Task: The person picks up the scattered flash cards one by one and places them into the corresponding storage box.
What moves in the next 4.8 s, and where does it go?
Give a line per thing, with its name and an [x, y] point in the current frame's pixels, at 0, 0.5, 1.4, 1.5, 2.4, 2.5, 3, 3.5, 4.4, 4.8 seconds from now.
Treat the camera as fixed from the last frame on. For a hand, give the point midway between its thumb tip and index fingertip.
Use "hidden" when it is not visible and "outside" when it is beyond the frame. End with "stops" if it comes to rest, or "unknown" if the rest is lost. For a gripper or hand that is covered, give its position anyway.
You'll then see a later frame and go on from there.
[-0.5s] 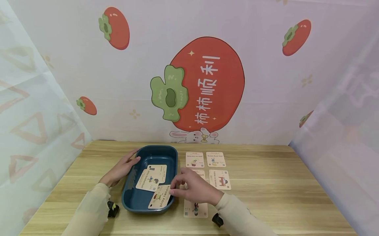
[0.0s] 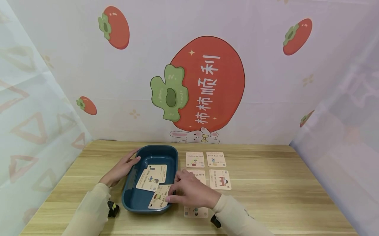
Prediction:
rabbit playing guitar flash card: [196, 212] [196, 212] [196, 212] [196, 212] [196, 212] [196, 212] [197, 206] [199, 206] [195, 187] [186, 178]
right hand: [166, 202] [165, 202] [193, 189] [195, 190] [201, 208] [201, 208] [202, 209] [206, 203] [204, 183] [195, 176]

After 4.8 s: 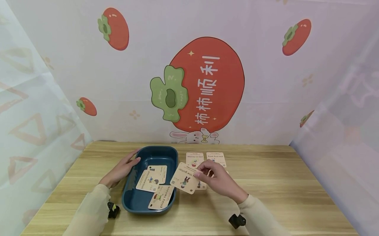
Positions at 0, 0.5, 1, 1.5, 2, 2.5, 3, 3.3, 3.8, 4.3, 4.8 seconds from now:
rabbit playing guitar flash card: [186, 178] [170, 179] [164, 186] [161, 191] [155, 193] stops
right hand: [195, 176] [179, 177] [172, 182] [168, 191] [168, 192] [176, 191] [191, 186] [203, 183] [218, 182] [224, 183] [225, 183]

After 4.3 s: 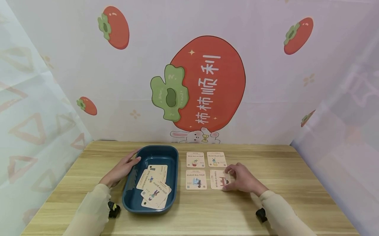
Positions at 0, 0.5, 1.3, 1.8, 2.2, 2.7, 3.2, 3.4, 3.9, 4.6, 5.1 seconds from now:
take a break flash card: [220, 180] [221, 180] [222, 180] [222, 180] [222, 179] [212, 175] [191, 172] [182, 171] [169, 168] [166, 171] [169, 175]
right hand: [224, 183] [225, 182] [229, 178] [231, 176] [231, 175] [221, 172] [201, 169] [193, 168] [179, 165] [174, 168] [173, 170]

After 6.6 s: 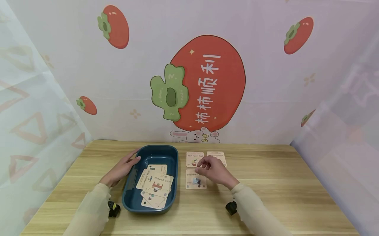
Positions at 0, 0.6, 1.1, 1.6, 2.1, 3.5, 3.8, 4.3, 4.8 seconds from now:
blue piano flash card: [196, 180] [196, 180] [196, 180] [196, 179] [196, 179] [199, 179] [199, 177] [198, 173] [188, 169]
right hand: [196, 171] [200, 178] [200, 181] [200, 181] [201, 181] [208, 174] [209, 172] [209, 169] [200, 171]

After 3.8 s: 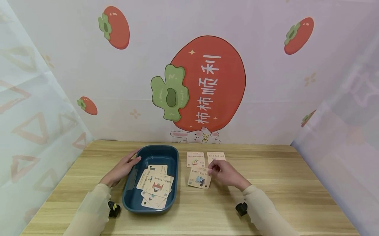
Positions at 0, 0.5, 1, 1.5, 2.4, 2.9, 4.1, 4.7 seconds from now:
blue piano flash card: [200, 178] [198, 173] [188, 169] [174, 172] [165, 175] [157, 184] stops
right hand: [209, 173] [209, 170] [200, 171] [186, 172] [176, 176] [177, 174] [203, 167] [213, 164]

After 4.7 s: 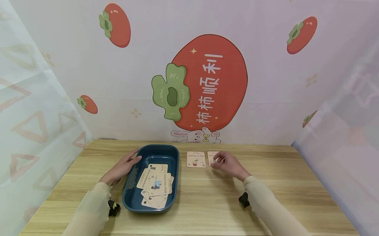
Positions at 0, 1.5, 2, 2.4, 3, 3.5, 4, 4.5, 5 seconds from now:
reading flash card: [213, 157] [217, 159] [218, 160] [219, 160] [221, 160] [220, 160] [214, 158] [198, 161] [178, 165]
right hand: [213, 164] [220, 160] [222, 159] [227, 157] [230, 158] [229, 160] [223, 158] [208, 160] [188, 164]

